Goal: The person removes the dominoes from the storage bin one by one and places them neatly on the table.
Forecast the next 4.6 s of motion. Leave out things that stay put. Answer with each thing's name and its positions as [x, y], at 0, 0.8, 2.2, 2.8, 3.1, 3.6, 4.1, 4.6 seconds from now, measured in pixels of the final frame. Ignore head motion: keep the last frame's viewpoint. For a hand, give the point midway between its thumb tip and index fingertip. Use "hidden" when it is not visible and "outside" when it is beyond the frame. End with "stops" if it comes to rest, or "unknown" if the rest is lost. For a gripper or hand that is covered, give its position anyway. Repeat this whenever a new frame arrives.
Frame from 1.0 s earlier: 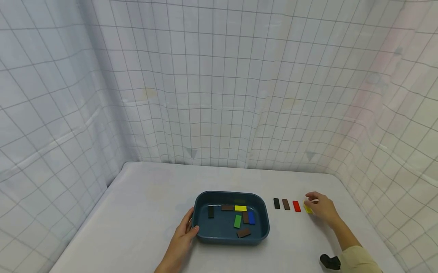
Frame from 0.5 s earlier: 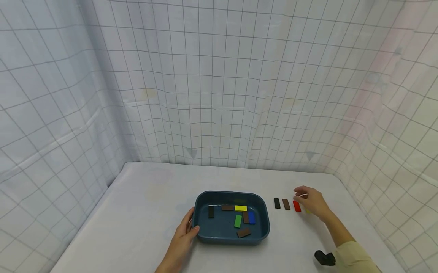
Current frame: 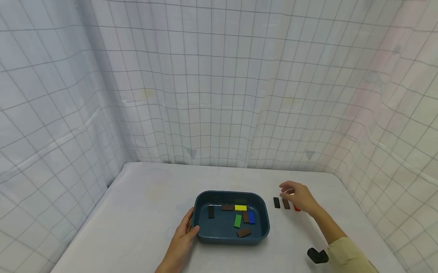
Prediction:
brown domino: [244, 233] [244, 233] hidden hidden [247, 203] [266, 201] [280, 210] [281, 219]
right hand: [273, 191] [243, 200] [228, 223] [229, 207] [235, 199] [254, 195] [268, 204] [272, 214]

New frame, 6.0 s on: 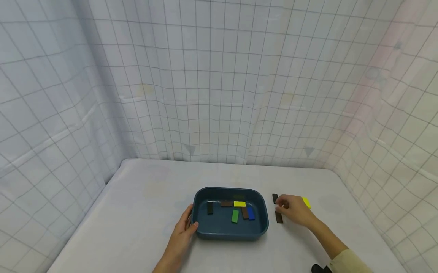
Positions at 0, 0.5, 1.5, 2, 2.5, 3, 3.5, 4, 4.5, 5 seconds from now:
green domino: [235, 216] [235, 216] [235, 216] [235, 216] [236, 215] [237, 208] [244, 204] [260, 200] [277, 206] [291, 215]
right hand: [269, 206] [257, 199] [228, 207] [226, 213] [226, 215] [227, 204] [234, 199] [249, 195] [267, 200] [280, 210]

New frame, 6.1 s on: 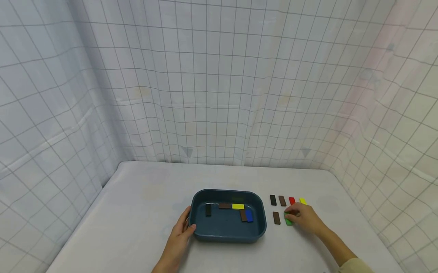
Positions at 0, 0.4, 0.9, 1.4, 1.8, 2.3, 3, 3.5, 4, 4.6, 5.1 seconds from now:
yellow domino: [238, 206] [238, 206] [238, 206] [238, 206] [238, 206] [235, 206] [236, 211] [235, 206] [243, 198] [264, 201] [282, 208]
right hand: [278, 215] [276, 209] [263, 201] [242, 199] [232, 205] [227, 206] [228, 209] [226, 206] [235, 195] [255, 197] [273, 204]

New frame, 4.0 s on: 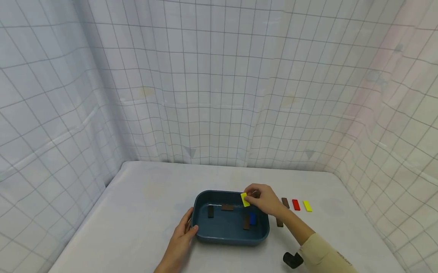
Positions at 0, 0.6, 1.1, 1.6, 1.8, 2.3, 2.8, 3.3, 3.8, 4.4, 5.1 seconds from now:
yellow domino: [245, 199] [266, 203] [285, 211] [300, 220] [302, 222] stops
right hand: [237, 196] [258, 199] [276, 206] [290, 215] [292, 217] [293, 219] [294, 219] [288, 213] [276, 206] [249, 202] [236, 221]

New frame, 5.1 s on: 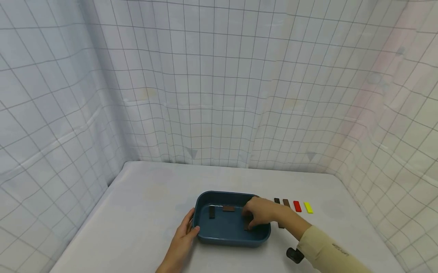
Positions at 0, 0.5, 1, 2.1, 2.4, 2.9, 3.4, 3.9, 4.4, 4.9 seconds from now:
brown domino: [247, 223] [244, 222] [243, 217] [283, 212] [295, 216] [313, 224] [315, 226] stops
right hand: [237, 223] [236, 223] [236, 216] [274, 209] [285, 211] [302, 220] [304, 222] [305, 223] [301, 217] [290, 212]

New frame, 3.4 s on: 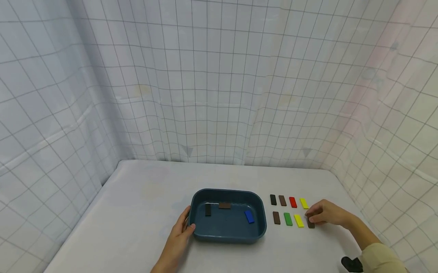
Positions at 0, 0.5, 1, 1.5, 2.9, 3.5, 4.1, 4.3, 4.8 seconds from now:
blue domino: [249, 217] [249, 217] [249, 217] [249, 217] [249, 217] [249, 217] [245, 216] [244, 216] [240, 217]
right hand: [299, 218] [300, 219] [297, 213] [286, 209] [243, 203] [235, 212] [237, 218] [234, 220] [230, 212]

